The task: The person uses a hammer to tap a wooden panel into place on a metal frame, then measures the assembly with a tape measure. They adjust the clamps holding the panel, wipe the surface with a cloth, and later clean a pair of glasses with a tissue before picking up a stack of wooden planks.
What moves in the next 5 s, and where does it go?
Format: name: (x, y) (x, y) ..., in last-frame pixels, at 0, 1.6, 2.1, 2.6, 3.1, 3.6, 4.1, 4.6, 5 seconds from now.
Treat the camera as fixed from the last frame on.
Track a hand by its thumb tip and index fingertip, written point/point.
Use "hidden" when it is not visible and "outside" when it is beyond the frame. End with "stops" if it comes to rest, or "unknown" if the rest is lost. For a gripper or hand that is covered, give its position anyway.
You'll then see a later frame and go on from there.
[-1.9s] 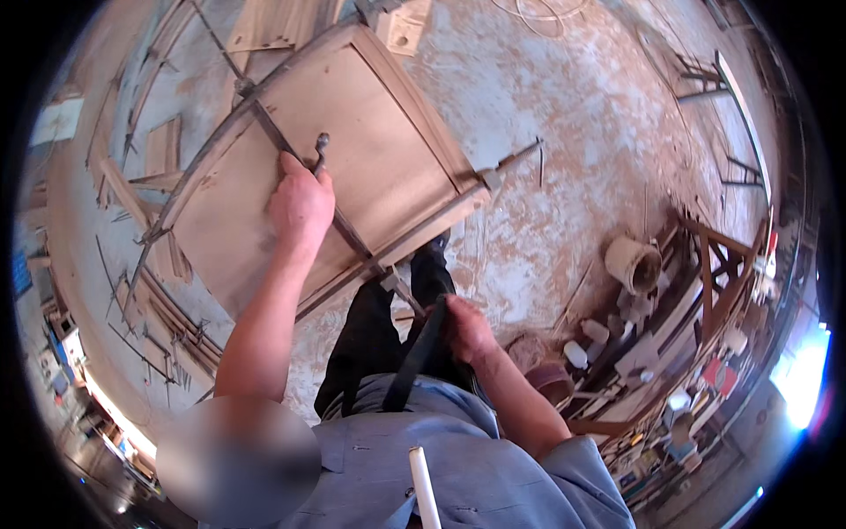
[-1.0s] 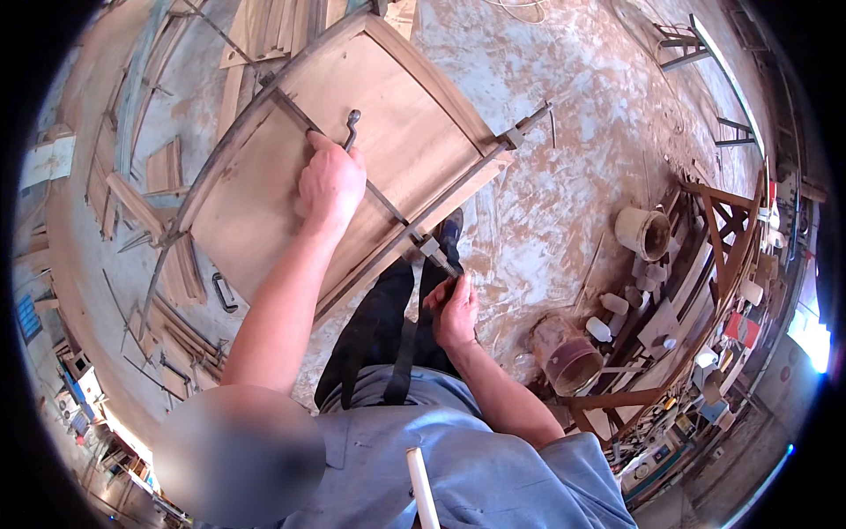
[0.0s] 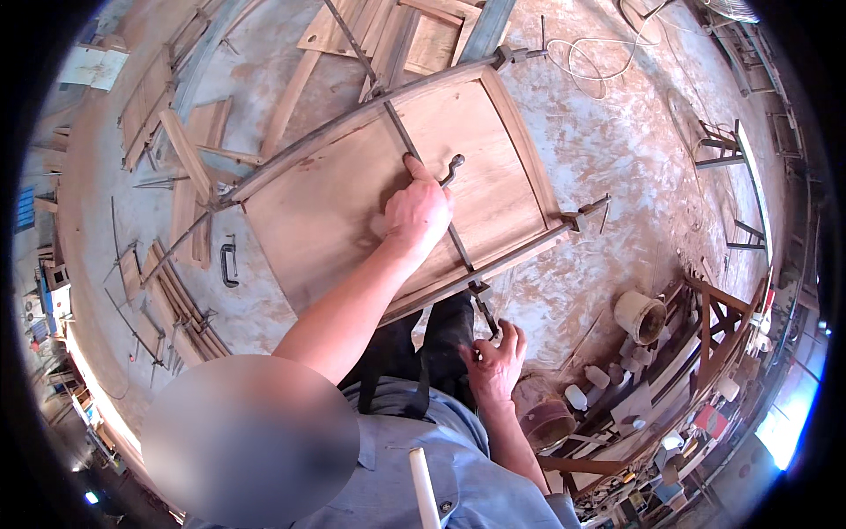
metal ring wrench: (448, 179) (373, 112) (382, 159) (397, 234) (418, 327) (375, 215) (407, 169) (405, 179) (407, 183)
black claw hammer: hidden (570, 512) (570, 512) (577, 503) (585, 492) (594, 480) (696, 305) (602, 152) (590, 142)
long steel bar clamp: (447, 225) (414, 184) stops
left hand: (444, 191)/(404, 164) (397, 125)/(369, 125) (463, 169)/(434, 160) (424, 299)/(408, 287) (439, 367)/(421, 356) (392, 239)/(377, 235) (418, 174)/(396, 175) (414, 187)/(387, 172) (414, 194)/(387, 173)
right hand: (470, 344)/(481, 341) (570, 404)/(558, 400) (555, 471)/(550, 467) (564, 498)/(555, 492) (579, 495)/(575, 491) (612, 472)/(605, 471) (692, 304)/(679, 308) (584, 142)/(580, 161) (576, 137)/(571, 157)

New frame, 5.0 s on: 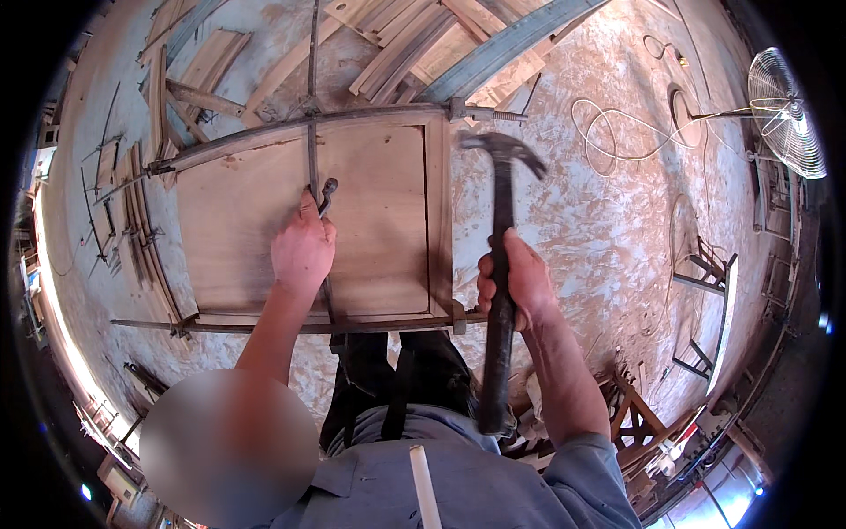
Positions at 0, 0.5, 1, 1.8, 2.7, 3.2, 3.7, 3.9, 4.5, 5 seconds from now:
metal ring wrench: (324, 205) (326, 207) (306, 178) (291, 227) stops
black claw hammer: (501, 254) (509, 259) (474, 314) (146, 283) (148, 274) (144, 269) (117, 257) (104, 209) (179, 131) (177, 117)
left hand: (320, 221)/(303, 191) (325, 223)/(307, 194) (315, 200)/(306, 197) (153, 246)/(165, 245) (160, 240)/(168, 243) (152, 239)/(163, 240) (133, 245)/(136, 236) (164, 239)/(153, 210) (219, 223)/(221, 222) (216, 224)/(219, 221)
right hand: (511, 228)/(497, 247) (524, 230)/(511, 247) (538, 301)/(525, 296) (350, 240)/(366, 201) unknown

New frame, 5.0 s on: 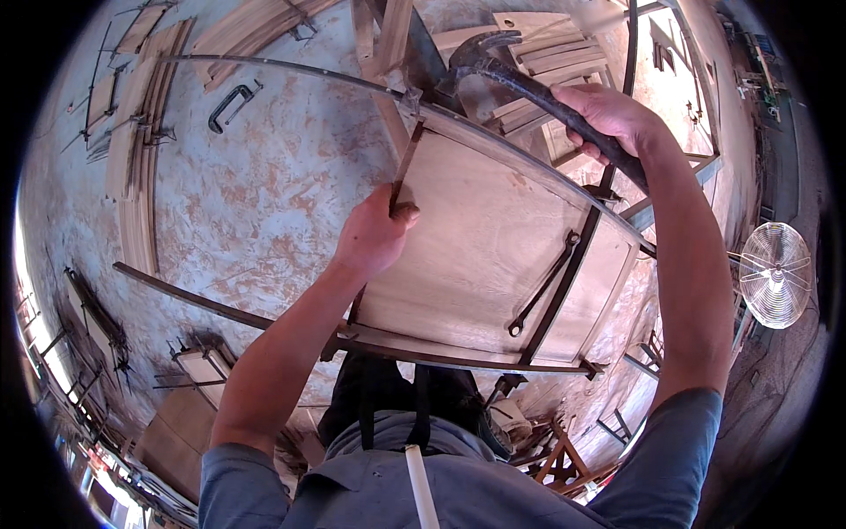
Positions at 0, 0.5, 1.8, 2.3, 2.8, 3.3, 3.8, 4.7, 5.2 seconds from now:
black claw hammer: (566, 116) (611, 181) (490, 423) (620, 378) (624, 350) (668, 352) (484, 243) (464, 215) (518, 270)
long steel bar clamp: (574, 264) (574, 264) (574, 264) (574, 264) (574, 264) (574, 264) (574, 264) (523, 282) (525, 277)
left hand: (411, 211)/(400, 204) (419, 207)/(403, 203) (376, 176)/(350, 146) (527, 259)/(528, 223) (521, 257)/(525, 227) (602, 382)/(608, 348) (412, 318)/(408, 289) (379, 234)/(395, 202) (545, 278)/(568, 260)
right hand: (552, 94)/(561, 122) (600, 186)/(601, 188) (490, 456)/(498, 434) (622, 371)/(609, 370) (632, 324)/(619, 327) (664, 346)/(652, 330) (522, 398)/(506, 391) (474, 373)/(456, 386) (471, 376)/(453, 396)

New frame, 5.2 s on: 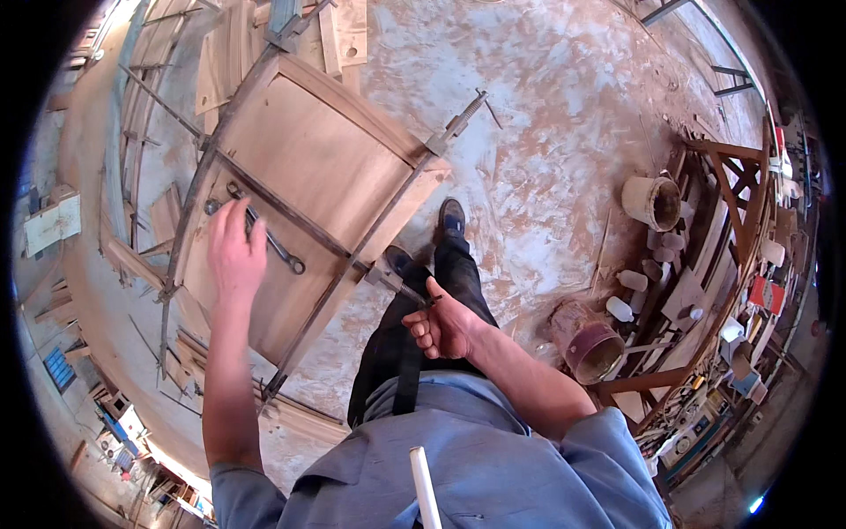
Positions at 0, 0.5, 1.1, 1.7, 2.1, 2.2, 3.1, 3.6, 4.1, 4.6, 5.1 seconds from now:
long steel bar clamp: (291, 214) (296, 220) (290, 215) (293, 218) (298, 218) (299, 217) (275, 207) (288, 215) stops
left hand: (259, 222)/(244, 196) (287, 196)/(267, 169) (290, 198)/(271, 173) (285, 196)/(268, 171) (284, 195)/(266, 171) (283, 195)/(267, 170) (249, 215)/(226, 194) (264, 270)/(250, 235) (385, 300)/(371, 295) (563, 208)/(569, 182) (620, 279)/(616, 257)
right hand: (429, 279)/(412, 322) (431, 278)/(415, 320) (431, 274)/(425, 316) (430, 278)/(423, 316) (426, 278)/(419, 316) (426, 279)/(422, 317) (455, 289)/(450, 314) (568, 343)/(563, 349) (584, 318)/(580, 307) (672, 361)/(664, 362) (681, 375)/(690, 374)

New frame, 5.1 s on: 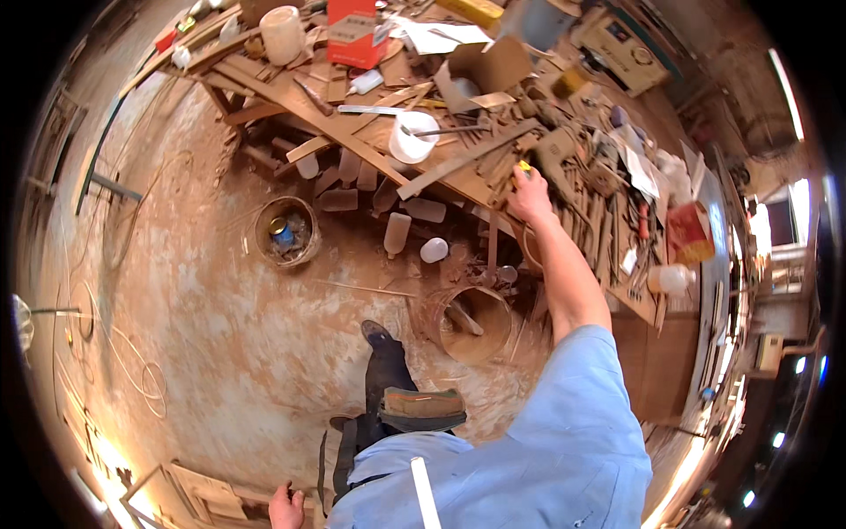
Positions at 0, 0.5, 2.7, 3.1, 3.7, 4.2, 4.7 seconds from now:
yellow tape measure: (525, 168) (510, 164) outside stops
left hand: (299, 494)/(287, 483) (319, 461)/(306, 450) outside outside outside outside outside
right hand: (510, 196)/(513, 168) (505, 173)/(510, 157) outside (219, 524)/(222, 519) (219, 524)/(221, 518) (221, 521)/(223, 516) (223, 517)/(226, 511)

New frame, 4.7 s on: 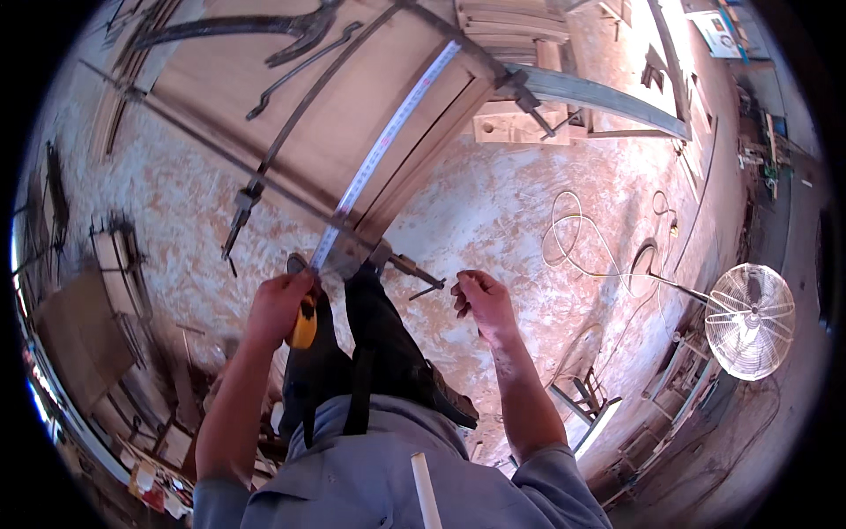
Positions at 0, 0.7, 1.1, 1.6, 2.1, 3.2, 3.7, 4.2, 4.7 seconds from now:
yellow tape measure: (304, 324) (288, 377) (292, 373) (255, 331) (226, 311) (217, 348) (252, 386) (262, 353) (314, 350)
left hand: (307, 275)/(313, 292) (294, 336)/(304, 346) (300, 324)/(311, 317) (291, 290)/(300, 285) (270, 278)/(281, 277) (261, 324)/(268, 314) (286, 350)/(289, 320) (243, 350)/(252, 343) (166, 212)/(174, 210)
right hand: (464, 278)/(455, 279) (458, 294)/(450, 296) (405, 342)/(398, 325) (313, 339)/(317, 319) (277, 321)/(282, 309) (257, 343)/(258, 326) (258, 389)/(277, 344) (241, 363)/(267, 320) (302, 359)/(325, 339)

